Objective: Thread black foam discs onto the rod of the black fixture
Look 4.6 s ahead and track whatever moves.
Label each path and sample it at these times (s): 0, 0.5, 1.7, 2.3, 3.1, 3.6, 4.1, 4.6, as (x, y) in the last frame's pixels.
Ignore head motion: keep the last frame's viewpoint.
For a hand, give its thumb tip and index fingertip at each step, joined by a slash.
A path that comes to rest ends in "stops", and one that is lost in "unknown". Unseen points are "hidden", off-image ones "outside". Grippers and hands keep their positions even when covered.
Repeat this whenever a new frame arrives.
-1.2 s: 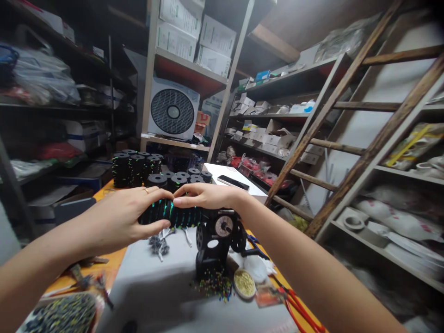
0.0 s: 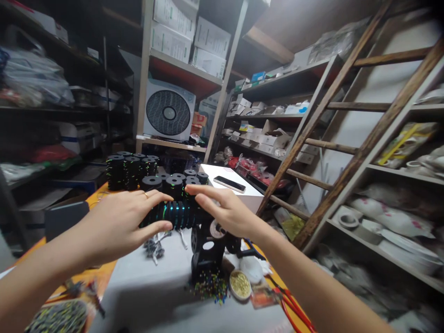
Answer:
stack of black foam discs with green lines: (169, 215) (173, 213) (175, 214) (142, 216) (142, 211) (131, 212) (124, 211) (123, 212)
small black end knob: outside outside outside outside outside outside (112, 306) (110, 214)
left hand: (175, 223)/(170, 201) (186, 221)/(178, 199) (185, 220)/(178, 200) (89, 169)/(106, 159) (136, 198)/(153, 184) (100, 200)/(106, 177) (100, 316)/(121, 295) (107, 214)/(110, 213)
right hand: (193, 199)/(183, 191) (194, 204)/(187, 198) (187, 227)/(185, 201) (136, 194)/(137, 198) (112, 231)/(132, 214) (99, 231)/(116, 217) (90, 239)/(122, 218) (92, 238)/(119, 220)

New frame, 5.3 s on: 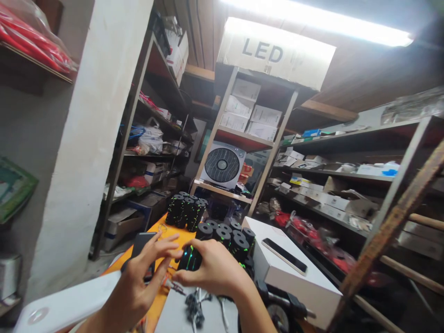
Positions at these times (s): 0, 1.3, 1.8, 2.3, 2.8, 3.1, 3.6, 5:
stack of black foam discs with green lines: (193, 260) (206, 272) stops
left hand: (168, 257)/(176, 247) (185, 236)/(188, 230) (184, 238)/(190, 229) (185, 237)/(186, 232) (179, 241)/(183, 230) (183, 238)/(187, 227) (181, 242)/(188, 230) (179, 243)/(184, 231)
right hand: (175, 279)/(187, 266) (214, 247)/(235, 276) (214, 250)/(234, 280) (219, 263)/(236, 276) (222, 262)/(232, 274) (223, 262)/(232, 276) (224, 259)/(232, 275) (228, 259)/(231, 277)

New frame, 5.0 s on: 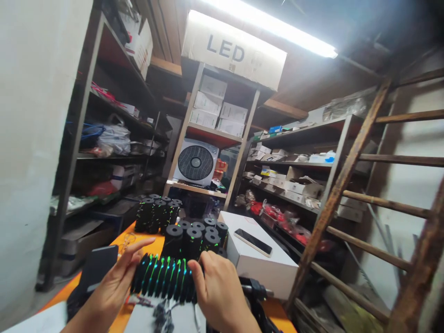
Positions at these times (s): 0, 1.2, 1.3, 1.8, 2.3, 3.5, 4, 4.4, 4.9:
left hand: (136, 253)/(147, 238) (142, 249)/(151, 236) (142, 248)/(151, 235) (143, 245)/(149, 239) (144, 247)/(149, 244) (144, 246)/(150, 242) (144, 246)/(150, 242) (143, 248)/(149, 238) (136, 258)/(156, 246)
right hand: (192, 260)/(198, 276) (199, 255)/(200, 275) (199, 256)/(200, 276) (200, 255)/(200, 276) (199, 256)/(200, 276) (210, 255)/(211, 246) (189, 242)/(197, 266) (183, 249)/(193, 268) (183, 252)/(205, 276)

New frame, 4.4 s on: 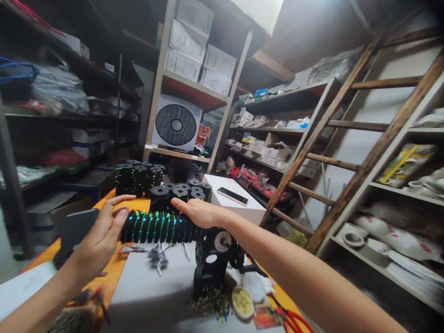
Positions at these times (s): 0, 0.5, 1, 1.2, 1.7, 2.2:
left hand: (127, 207)/(133, 199) (121, 215)/(142, 206) (151, 243)/(155, 236) (149, 247)/(145, 243) (150, 245)/(147, 257) (157, 247)/(156, 241)
right hand: (171, 205)/(181, 220) (171, 207)/(193, 224) (211, 245)/(199, 234) (177, 266)/(188, 245) (174, 265)/(179, 248) (179, 249)/(186, 238)

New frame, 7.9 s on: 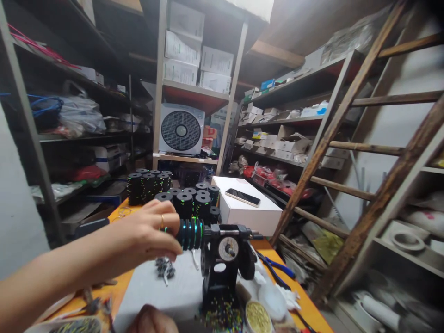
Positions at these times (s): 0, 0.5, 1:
stack of black foam discs with green lines: (177, 235) (162, 235) (162, 235)
left hand: (181, 244)/(178, 251) (169, 204)/(164, 208) (172, 201)/(166, 205)

